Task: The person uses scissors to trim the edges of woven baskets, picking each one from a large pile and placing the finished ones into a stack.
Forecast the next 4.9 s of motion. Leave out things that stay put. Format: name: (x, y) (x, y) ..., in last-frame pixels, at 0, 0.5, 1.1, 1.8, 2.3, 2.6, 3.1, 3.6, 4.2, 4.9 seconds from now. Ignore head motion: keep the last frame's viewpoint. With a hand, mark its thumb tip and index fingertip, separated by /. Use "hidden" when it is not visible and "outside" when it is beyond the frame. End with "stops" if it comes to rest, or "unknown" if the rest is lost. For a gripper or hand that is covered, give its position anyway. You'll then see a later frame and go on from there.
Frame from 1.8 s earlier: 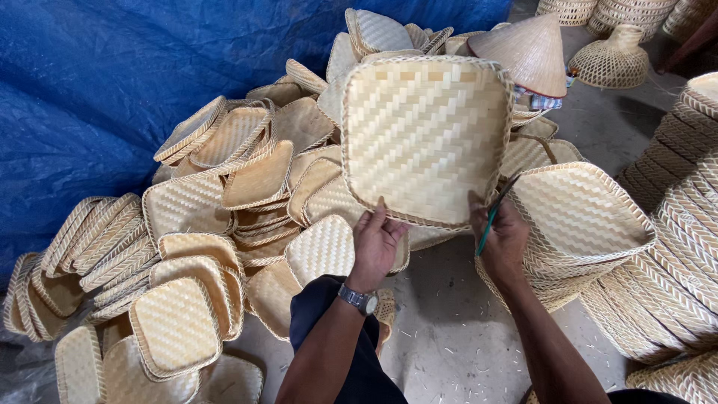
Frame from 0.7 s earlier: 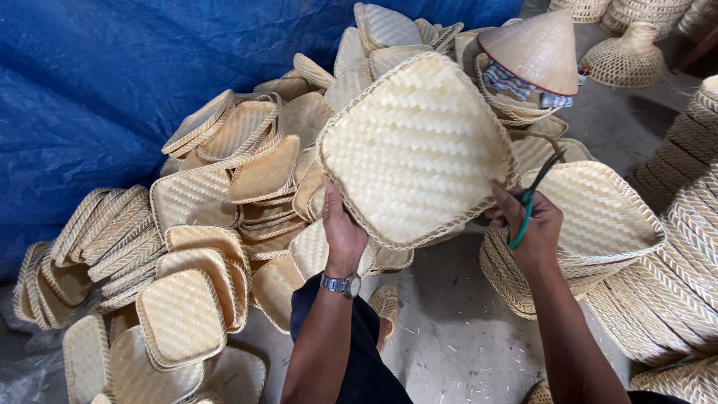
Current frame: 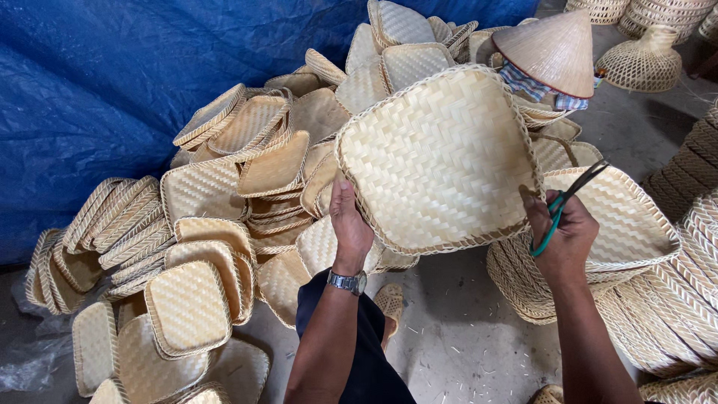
square woven bamboo basket: (438, 160) (455, 171) (455, 175) (468, 186) (488, 187) (493, 187) (497, 192) (491, 189) (498, 201) (464, 161)
green-handled scissors: (561, 201) (587, 212) (589, 217) (606, 243) (643, 255) (654, 259) (661, 257) (652, 231) (655, 220) (450, 243)
left hand: (344, 183)/(350, 161) (362, 177)/(357, 159) (360, 182)/(358, 162) (368, 179)/(372, 173) (385, 193)/(376, 177) (391, 195)/(383, 178) (392, 194)/(385, 190) (374, 195)/(370, 195) (371, 182)/(386, 168) (389, 183)/(395, 174)
right hand: (531, 199)/(533, 207) (552, 204)/(557, 214) (555, 210)/(558, 217) (573, 233)/(571, 242) (603, 240)/(616, 247) (606, 244)/(624, 250) (614, 243)/(631, 246) (607, 222)/(608, 234) (613, 220)/(617, 231) (435, 263)/(468, 264)

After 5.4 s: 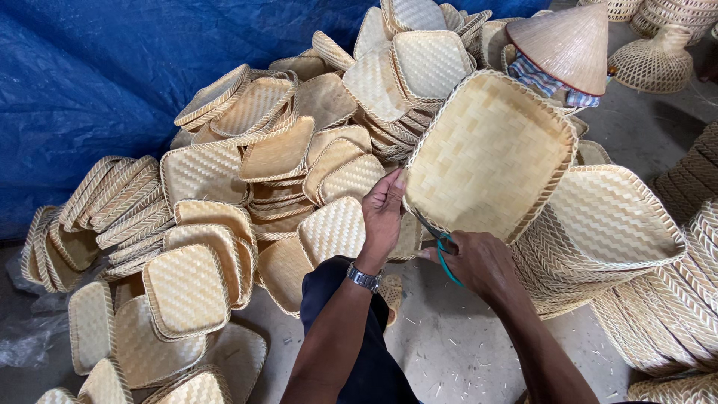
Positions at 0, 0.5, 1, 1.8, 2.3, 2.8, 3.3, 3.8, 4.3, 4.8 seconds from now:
square woven bamboo basket: (490, 159) (506, 161) (495, 165) (456, 204) (496, 171) (502, 193) (504, 170) (485, 175) (503, 170) (496, 181)
green-handled scissors: (439, 236) (436, 238) (435, 238) (586, 208) (599, 230) (630, 220) (604, 244) (596, 242) (618, 245) (628, 233)
left hand: (400, 182)/(406, 169) (399, 181)/(406, 170) (397, 180)/(405, 170) (353, 168)/(365, 170) (400, 197)/(418, 188) (410, 200)/(416, 184) (424, 210)/(419, 179) (397, 195)/(407, 179) (391, 194)/(412, 189) (399, 190)/(409, 190)
right hand: (426, 254)/(455, 256) (425, 254)/(452, 253) (420, 255)/(453, 258) (558, 216)/(574, 212) (574, 217)/(568, 239) (610, 211)/(606, 219) (580, 228)/(575, 242) (570, 235)/(567, 245) (590, 233)/(593, 246) (600, 224)/(606, 236)

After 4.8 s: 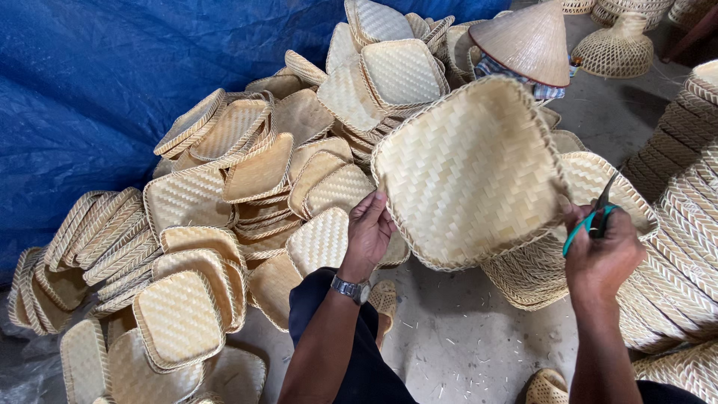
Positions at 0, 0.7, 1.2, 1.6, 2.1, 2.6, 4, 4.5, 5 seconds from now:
square woven bamboo basket: (470, 173) (463, 179) (405, 121) (408, 121) (412, 120) (399, 137) (438, 147) (432, 145) (420, 152)
green-handled scissors: (598, 209) (426, 206) (412, 231) (404, 229) (401, 230) (540, 189) (576, 191) (563, 191) (535, 204)
left hand: (379, 192)/(389, 190) (396, 200)/(404, 192) (357, 192)/(362, 187) (363, 194)/(367, 185) (360, 194)/(366, 186) (324, 192)/(331, 182) (384, 196)/(381, 177) (380, 197)/(375, 176) (372, 198)/(372, 184)
right hand: (572, 204)/(578, 214) (410, 217)/(415, 207) (395, 252)/(429, 253) (388, 247)/(422, 248) (387, 248)/(420, 249) (512, 189)/(531, 181) (548, 189)/(546, 182) (530, 195)/(531, 191) (512, 206)/(523, 210)

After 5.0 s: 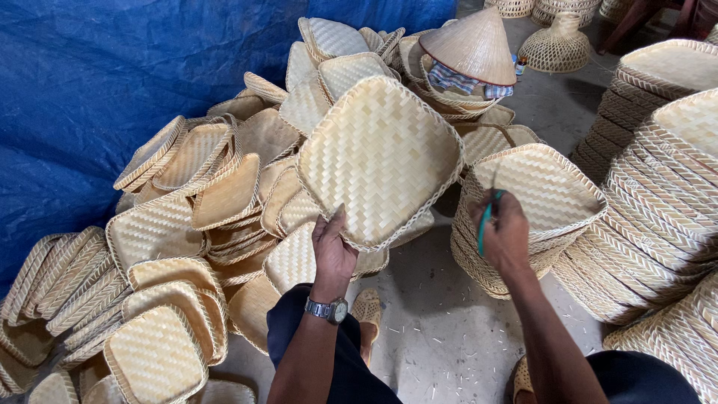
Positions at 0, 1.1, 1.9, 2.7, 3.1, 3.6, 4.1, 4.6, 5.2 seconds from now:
square woven bamboo basket: (380, 163) (381, 174) (413, 182) (400, 160) (383, 150) (389, 153) (386, 152) (388, 155) (441, 233)
green-handled scissors: (491, 200) (474, 209) (508, 200) (530, 196) (511, 227) (500, 226) (498, 228) (495, 237) (557, 188)
left hand: (339, 212)/(338, 198) (337, 215)/(338, 203) (352, 210)/(354, 192) (344, 206)/(340, 186) (331, 203)/(327, 185) (335, 206)/(330, 185) (334, 207)/(328, 186) (333, 206)/(328, 186) (379, 208)/(387, 191)
right hand: (470, 204)/(482, 206) (469, 203)/(482, 213) (487, 205)/(492, 212) (504, 200)/(507, 195) (516, 238)/(492, 245) (510, 233)/(485, 252) (501, 232)/(488, 251) (485, 245)/(491, 262) (535, 203)/(545, 194)

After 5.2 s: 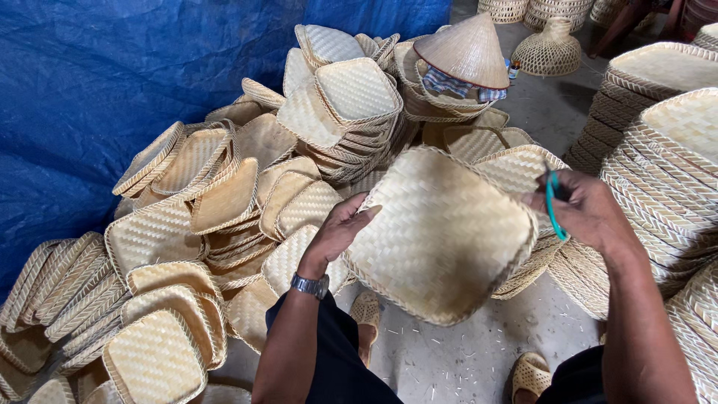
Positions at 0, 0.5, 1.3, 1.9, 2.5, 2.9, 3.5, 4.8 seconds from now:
square woven bamboo basket: (439, 235) (431, 239) (446, 197) (451, 182) (454, 193) (456, 199) (433, 169) (536, 176)
green-handled scissors: (552, 189) (525, 231) (497, 218) (552, 213) (514, 217) (559, 201) (628, 208) (679, 254)
left hand: (376, 211)/(385, 194) (378, 198)/(381, 185) (431, 245)/(434, 208) (374, 213)/(380, 201) (374, 213)/(379, 199) (370, 213)/(377, 199) (374, 198)/(377, 195) (506, 191)/(494, 198)
right hand: (531, 204)/(541, 195) (515, 244)/(535, 246) (498, 228)/(513, 225) (541, 214)/(547, 223) (494, 225)/(513, 207) (530, 212)/(559, 207) (597, 209)/(612, 218) (650, 256)/(670, 273)

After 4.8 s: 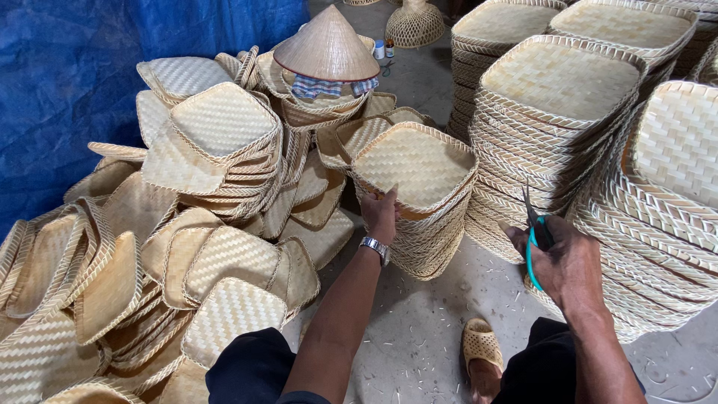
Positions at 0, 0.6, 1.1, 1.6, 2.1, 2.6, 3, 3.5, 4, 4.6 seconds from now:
square woven bamboo basket: (414, 166) (413, 170) (411, 174) (416, 182) stops
green-handled scissors: (533, 221) (525, 224) (514, 223) (486, 232) (438, 221) (428, 221) (420, 238) (407, 243) (401, 244) (397, 238)
pale square woven bamboo basket: (232, 320) (232, 320) (232, 320) (232, 320) (232, 320) (229, 337) (233, 327) (242, 367) (241, 220) (237, 172)
left hand: (394, 187)/(387, 196) (391, 193)/(376, 196) (377, 198)/(369, 201) (241, 255)/(239, 252) outside (213, 377)/outside (219, 357)/(216, 357) (227, 392)/(225, 372) (160, 274)/(156, 260) (164, 255)/(162, 242)
right hand: (510, 231)/(533, 240) (503, 234)/(534, 246) (495, 238)/(520, 243) (475, 251)/(497, 249) (422, 235)/(441, 244) (420, 244)/(444, 246) (418, 261)/(438, 252) (399, 265)/(420, 252) (389, 262)/(412, 257) (382, 257)/(396, 245)

